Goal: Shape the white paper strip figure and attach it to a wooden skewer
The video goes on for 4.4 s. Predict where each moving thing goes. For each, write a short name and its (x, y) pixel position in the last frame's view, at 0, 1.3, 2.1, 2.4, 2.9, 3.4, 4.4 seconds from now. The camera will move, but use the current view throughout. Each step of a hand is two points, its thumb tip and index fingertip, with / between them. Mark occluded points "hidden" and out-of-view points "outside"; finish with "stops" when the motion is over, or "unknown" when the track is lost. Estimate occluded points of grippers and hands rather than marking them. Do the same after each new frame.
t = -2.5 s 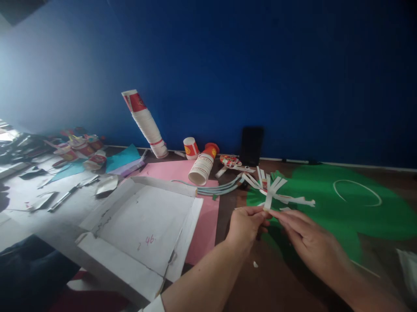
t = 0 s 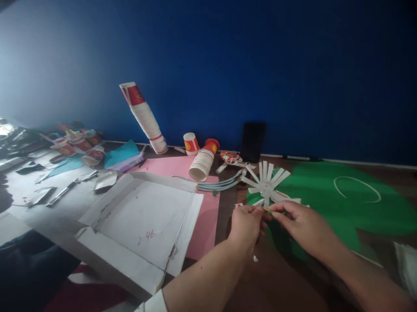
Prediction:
white paper strip figure: (267, 188) (274, 193) (276, 194) (277, 195) (278, 193) (277, 195) (279, 198)
left hand: (262, 207)/(270, 216) (263, 207)/(266, 214) (270, 210)/(272, 208) (270, 211)/(271, 211) (272, 215)/(277, 216) (275, 219)/(273, 219) (270, 218)/(274, 218)
right hand: (273, 210)/(267, 211) (270, 210)/(263, 208) (277, 212)/(269, 212) (275, 214)/(269, 216) (279, 214)/(269, 215) (278, 217)/(274, 225) (276, 219)/(277, 229)

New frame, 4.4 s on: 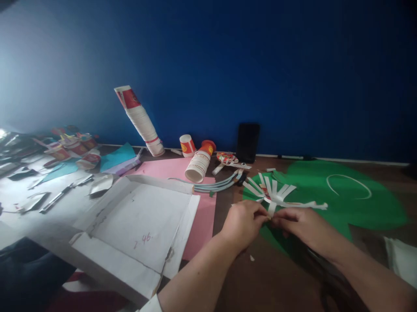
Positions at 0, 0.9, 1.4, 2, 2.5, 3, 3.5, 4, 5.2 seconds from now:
white paper strip figure: (273, 197) (270, 198) (269, 198) (270, 198) (270, 199) (267, 197) (266, 197) (266, 196) (257, 197)
left hand: (266, 217)/(269, 217) (266, 216)/(264, 220) (265, 216)/(263, 224) (266, 216)/(265, 220) stops
right hand: (271, 218)/(272, 228) (269, 217)/(272, 230) (268, 220)/(267, 229) (269, 220)/(269, 229) (266, 219)/(264, 226) (267, 217)/(265, 223) (267, 218)/(263, 224) (268, 218)/(267, 226) (269, 218)/(265, 220)

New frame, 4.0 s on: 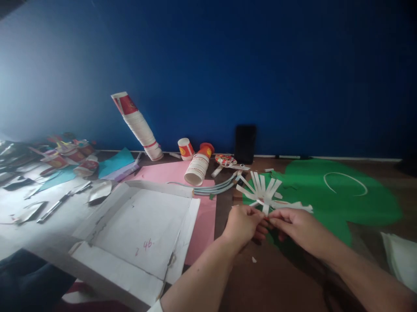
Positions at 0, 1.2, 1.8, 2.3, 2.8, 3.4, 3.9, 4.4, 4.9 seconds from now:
white paper strip figure: (265, 197) (257, 197) stops
wooden skewer: hidden (339, 239) (335, 234) (337, 239) (335, 236) (334, 233) (342, 239) (349, 244) (347, 248)

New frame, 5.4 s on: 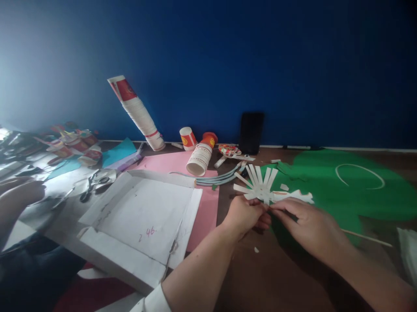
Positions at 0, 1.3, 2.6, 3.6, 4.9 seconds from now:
wooden skewer: (348, 232) (353, 248) (351, 246) (346, 244) (347, 243)
left hand: (267, 206)/(269, 211) (266, 207)/(267, 210) (265, 204)/(266, 206) (262, 202)/(265, 205) (268, 205)/(268, 202)

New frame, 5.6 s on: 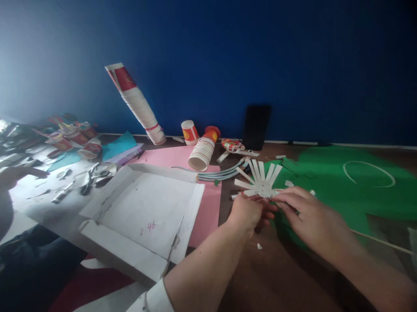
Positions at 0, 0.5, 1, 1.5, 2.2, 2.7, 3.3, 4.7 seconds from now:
white paper strip figure: (263, 185) (262, 187) (262, 186) (264, 186) (264, 187) (265, 183) (264, 183) (268, 178)
wooden skewer: (356, 232) (359, 234) (352, 236) (357, 237) (358, 243) (356, 241) (357, 251) (363, 252)
left hand: (267, 199)/(271, 201) (267, 199)/(271, 200) (265, 197)/(268, 200) (270, 199)/(272, 200) (266, 199)/(272, 201) (270, 194)/(271, 200) (268, 193)/(267, 195) (275, 190)/(274, 191)

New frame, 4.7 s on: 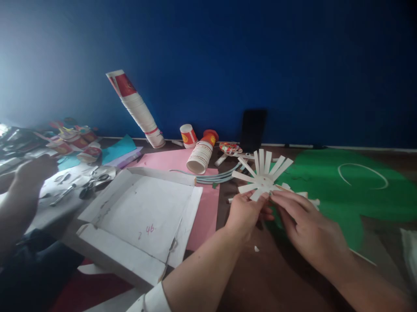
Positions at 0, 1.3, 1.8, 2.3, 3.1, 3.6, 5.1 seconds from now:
white paper strip figure: (264, 181) (266, 182) (267, 180) (264, 180) (258, 174) (276, 181) (268, 182)
wooden skewer: (354, 252) (361, 240) (362, 239) (366, 244) (321, 218) (336, 197) (368, 240)
left hand: (270, 192)/(269, 193) (261, 190)/(268, 191) (267, 188)/(262, 189) (259, 183)/(252, 187) (254, 180)/(247, 183) (269, 191)/(264, 191) (275, 213)/(282, 204)
right hand: (281, 207)/(271, 195) (290, 208)/(274, 195) (290, 207)/(275, 194) (289, 207)/(276, 195) (297, 210)/(297, 214) (306, 188)/(308, 192) (286, 212)/(272, 206)

